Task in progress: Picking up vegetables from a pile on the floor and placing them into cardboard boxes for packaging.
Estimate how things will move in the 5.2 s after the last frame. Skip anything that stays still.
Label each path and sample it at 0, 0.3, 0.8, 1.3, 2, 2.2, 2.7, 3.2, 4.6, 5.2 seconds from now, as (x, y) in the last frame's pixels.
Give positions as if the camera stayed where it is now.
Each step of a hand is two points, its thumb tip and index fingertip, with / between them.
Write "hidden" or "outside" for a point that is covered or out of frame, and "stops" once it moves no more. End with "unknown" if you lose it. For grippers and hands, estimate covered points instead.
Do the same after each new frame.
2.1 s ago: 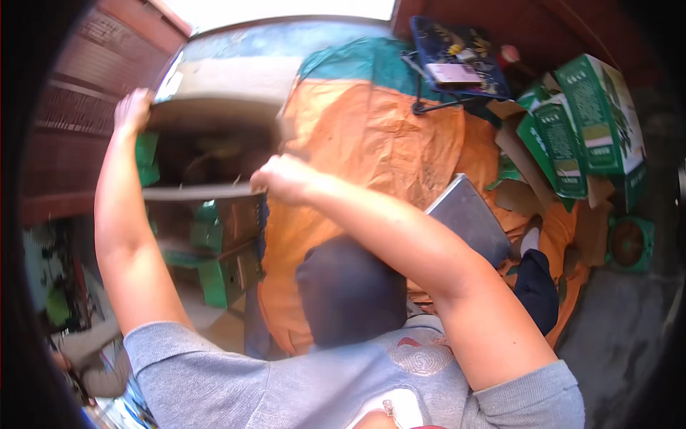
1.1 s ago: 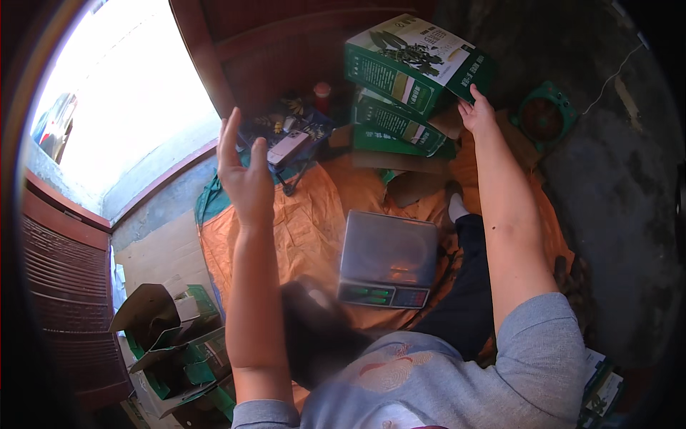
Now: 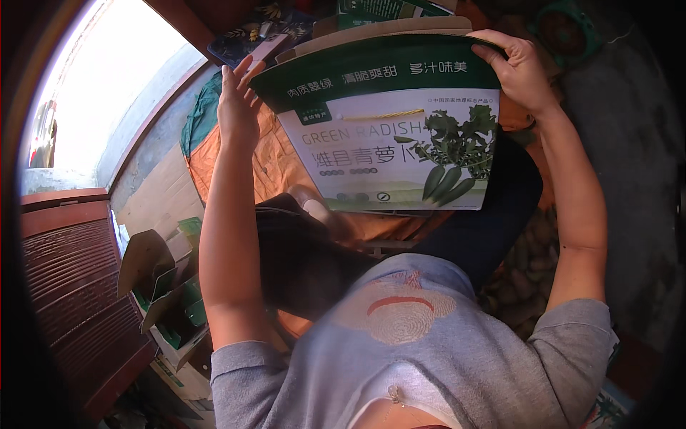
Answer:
green and white radish carton: (381, 118) (392, 112) (415, 126) (415, 132) (422, 147) (422, 147) (422, 147) (422, 147) (404, 150) (414, 146)
left hand: (223, 71)/(250, 59) (245, 59)/(283, 50) (345, 101)/(334, 58) (336, 78)/(334, 68) (299, 70)/(300, 61) (303, 60)/(305, 56) (253, 69)/(256, 63) (227, 96)/(232, 82) (366, 74)/(360, 71) (360, 81)/(355, 73)
right hand: (476, 47)/(464, 35) (510, 101)/(495, 91) (502, 186)/(497, 178) (505, 179)/(499, 172) (558, 220)/(557, 211) (525, 252)/(524, 247) (486, 319)/(495, 329) (514, 303)/(522, 321) (366, 161)/(358, 148) (387, 152)/(379, 138)

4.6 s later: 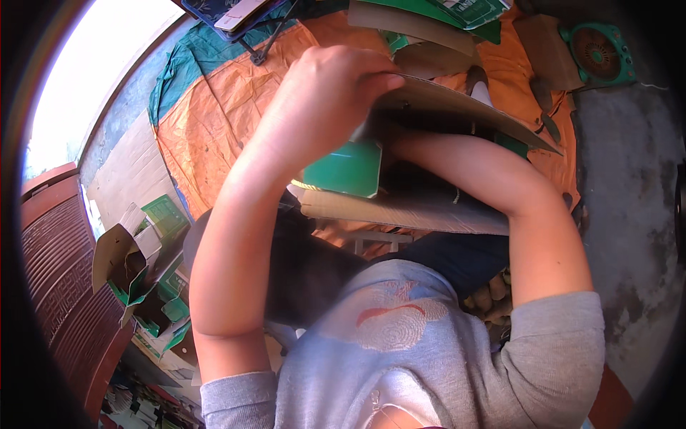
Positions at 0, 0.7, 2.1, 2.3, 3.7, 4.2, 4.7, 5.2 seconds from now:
green and white radish carton: (413, 161) (424, 155) (417, 144) (417, 144) (417, 144) (415, 149) (416, 144) (425, 143)
long green radish: (461, 321) (461, 321) (461, 321) (442, 326) (583, 258) (452, 186) hidden hidden
left hand: (397, 79)/(386, 66) (383, 83)/(375, 65) (283, 2)/outside (287, 12)/outside (401, 74)/(393, 53) (400, 92)/(387, 75) (391, 92)/(382, 75) (399, 71)/(388, 53)
right hand: (360, 158)/(352, 138) (395, 170)/(386, 145) (476, 284)/(475, 279) (437, 315)/(443, 314) (573, 265)/(580, 245) (431, 181)/(442, 156) (429, 165)/(417, 133) (597, 217)/(600, 205)

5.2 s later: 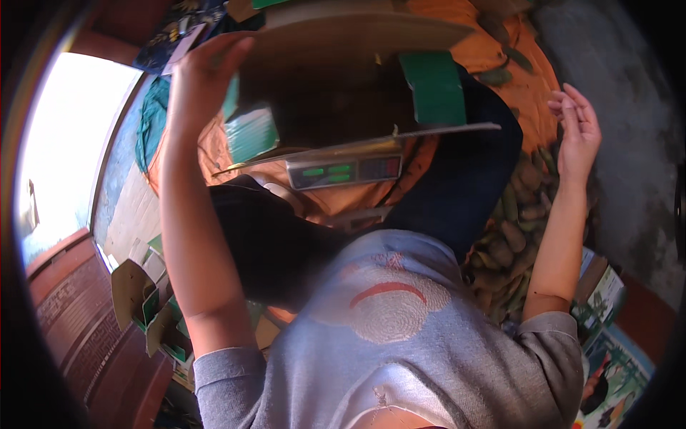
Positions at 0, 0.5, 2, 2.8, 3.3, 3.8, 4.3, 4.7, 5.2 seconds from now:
tapered brown sweet potato: (527, 234) (527, 234) (515, 230) (580, 98) (308, 115) hidden hidden hidden hidden
left hand: (249, 43)/(244, 35) (190, 37)/(196, 33) (142, 86)/(154, 78) (261, 39)/(255, 29) (254, 52)/(247, 46) (253, 52)/(245, 47) (238, 27)/(240, 23) (183, 15)/(195, 16) (187, 11)/(193, 15)
right hand: (568, 98)/(566, 84) (452, 226)/(453, 227) (513, 229)/(516, 221) (579, 123)/(582, 85) (362, 128)/(350, 96) (346, 118)/(340, 98) (561, 105)/(560, 95) (490, 152)/(493, 143) (474, 164)/(481, 154)

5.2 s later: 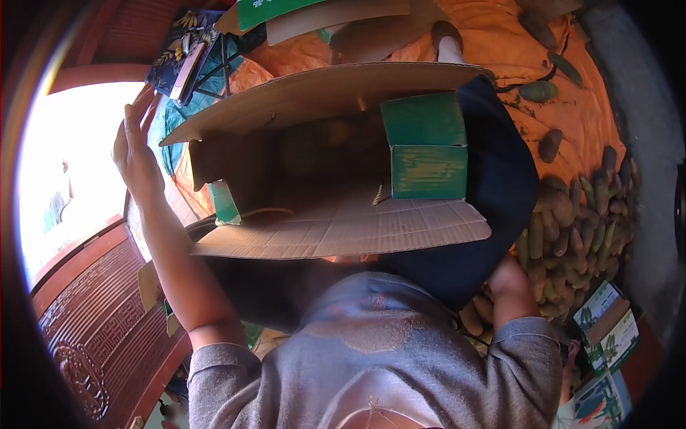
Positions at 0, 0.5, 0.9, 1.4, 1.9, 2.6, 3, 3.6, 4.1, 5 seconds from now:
green and white radish carton: (327, 161) (327, 161) (327, 161) (327, 161) (301, 151) (305, 161) (306, 161) (315, 158) stops
long muddy sweet potato: hidden hidden (555, 221) (392, 95) (276, 157) (345, 141) (348, 142) (348, 155) stops
left hand: (128, 107)/(146, 91) (115, 124)/(132, 104) (192, 170)/(189, 158) (217, 198)/(209, 195) (172, 197)/(169, 168) (175, 195)/(169, 151) (177, 196)/(172, 151) (179, 188)/(179, 146) (171, 179)/(185, 133) (173, 207)/(173, 150)
right hand: (498, 200)/(508, 188) (498, 226)/(516, 212) (535, 236)/(570, 224) (375, 234)/outside (317, 179)/(274, 127) (384, 164)/(350, 117) (385, 165)/(353, 117) (282, 116)/(253, 42) (521, 226)/(523, 220) (493, 227)/(503, 202)

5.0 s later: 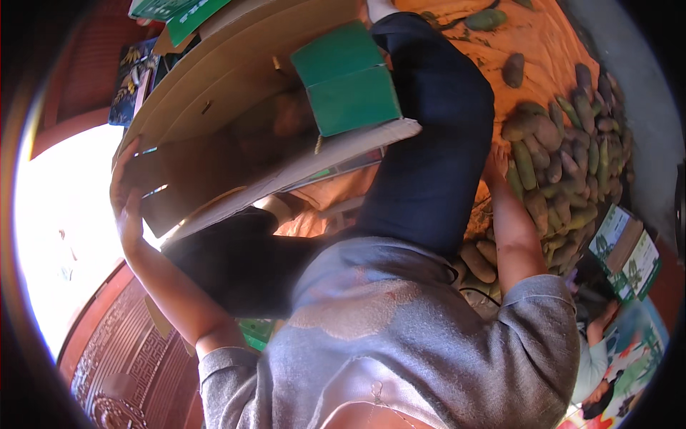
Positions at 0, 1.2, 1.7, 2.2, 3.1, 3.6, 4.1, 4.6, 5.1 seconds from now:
plump brown sweet potato: hidden (174, 99) (225, 136) (192, 182) hidden hidden hidden hidden hidden
purplish muddy sweet potato: hidden hidden hidden hidden hidden (510, 245) (504, 243) (575, 115) (207, 141)
left hand: (137, 184)/(136, 139) (143, 180)/(140, 143) (143, 178)/(137, 137) (144, 169)/(138, 135) (104, 153)/(106, 135) (114, 154)/(112, 136) (106, 155)/(105, 138) (160, 147)/(150, 125) (160, 151)/(145, 122)
right hand: (484, 167)/(489, 140) (224, 92)/outside (236, 153)/(242, 114) (169, 6)/(178, 9) (502, 241)/(511, 233) (511, 246)/(534, 241) (500, 252)/(524, 240) (577, 133)/(606, 119) (245, 135)/(236, 80)

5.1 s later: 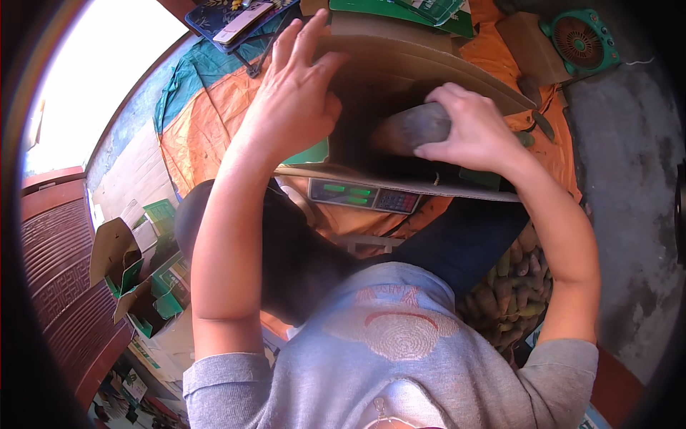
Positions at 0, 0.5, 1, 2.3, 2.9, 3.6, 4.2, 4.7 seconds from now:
green and white radish carton: (399, 120) (399, 120) (399, 120) (399, 120) (389, 120) (395, 123) (275, 75) (176, 263)
purplish muddy sweet potato: (412, 128) (372, 131) hidden hidden hidden hidden hidden hidden
left hand: (325, 90)/(347, 52) (318, 94)/(351, 49) (320, 80)/(338, 47) (297, 24)/(306, 11) (333, 35)/(333, 9) (353, 49)/(339, 33) (163, 82)/(158, 85) (128, 302)/(122, 299)
right hand: (426, 145)/(435, 101) (496, 123)/(496, 92) (561, 214)/(562, 208) (548, 220)/(547, 215) (498, 205)/(506, 188) (479, 183)/(478, 181) (360, 81)/(356, 84) (207, 286)/(210, 286)

